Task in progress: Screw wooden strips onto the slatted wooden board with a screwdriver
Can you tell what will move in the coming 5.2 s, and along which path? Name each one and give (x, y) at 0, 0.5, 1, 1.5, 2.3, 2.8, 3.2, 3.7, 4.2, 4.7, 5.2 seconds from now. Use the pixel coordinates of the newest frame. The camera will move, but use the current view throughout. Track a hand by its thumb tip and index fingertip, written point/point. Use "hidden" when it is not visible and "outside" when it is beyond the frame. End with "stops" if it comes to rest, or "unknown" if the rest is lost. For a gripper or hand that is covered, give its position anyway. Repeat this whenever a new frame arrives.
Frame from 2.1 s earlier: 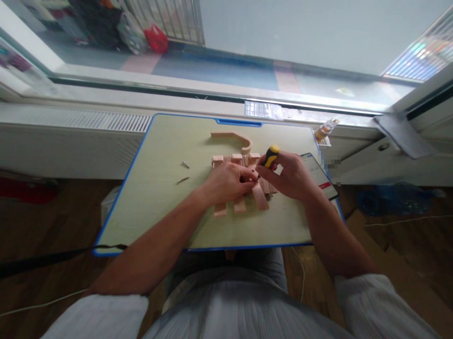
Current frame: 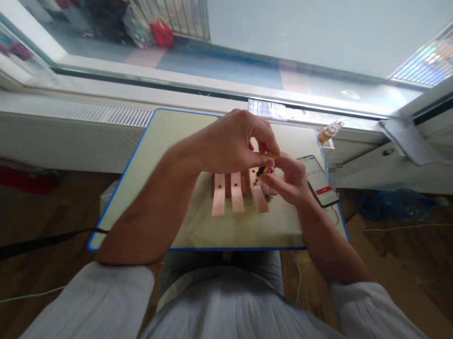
left hand: (271, 161)/(276, 159) (265, 167)/(277, 162) (267, 162)/(263, 157) (261, 161)/(266, 161) (263, 159)/(263, 160) (261, 163)/(269, 160) (262, 161)/(257, 160) (258, 164)/(272, 165) (258, 159)/(257, 158) (256, 162)/(269, 164) (256, 159)/(257, 160)
right hand: (261, 176)/(264, 173) (257, 179)/(261, 181) (253, 178)/(260, 176) (256, 179)/(253, 171) (252, 181)/(259, 178) (254, 180)/(258, 179) (249, 180)/(260, 177) (253, 179)/(255, 173) stops

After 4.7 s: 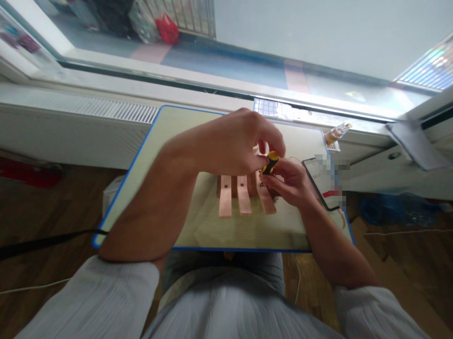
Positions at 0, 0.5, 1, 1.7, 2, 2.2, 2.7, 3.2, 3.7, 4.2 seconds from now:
left hand: (268, 163)/(281, 165) (268, 159)/(268, 161) (259, 159)/(278, 163) (268, 156)/(270, 157) (266, 155)/(275, 160) (265, 157)/(278, 159) (269, 159)/(269, 158) (267, 159)/(279, 161) (280, 162)/(261, 158) (280, 157)/(261, 160)

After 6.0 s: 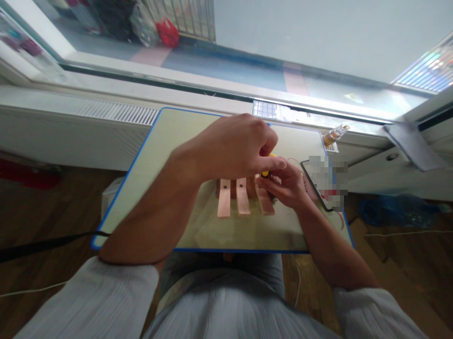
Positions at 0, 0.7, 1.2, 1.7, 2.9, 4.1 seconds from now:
slatted wooden board with attached strips: (244, 184) (244, 183) (245, 181) (246, 179) (249, 192) (250, 193)
left hand: (280, 164)/(262, 163) (260, 158)/(263, 162) (253, 164)/(266, 159) unknown

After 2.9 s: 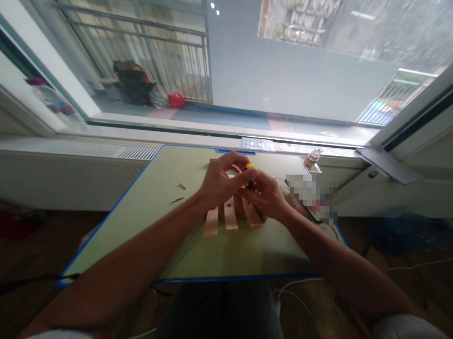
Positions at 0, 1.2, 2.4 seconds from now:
right hand: (237, 192)/(245, 184) (240, 199)/(248, 194) (240, 198)/(250, 194)

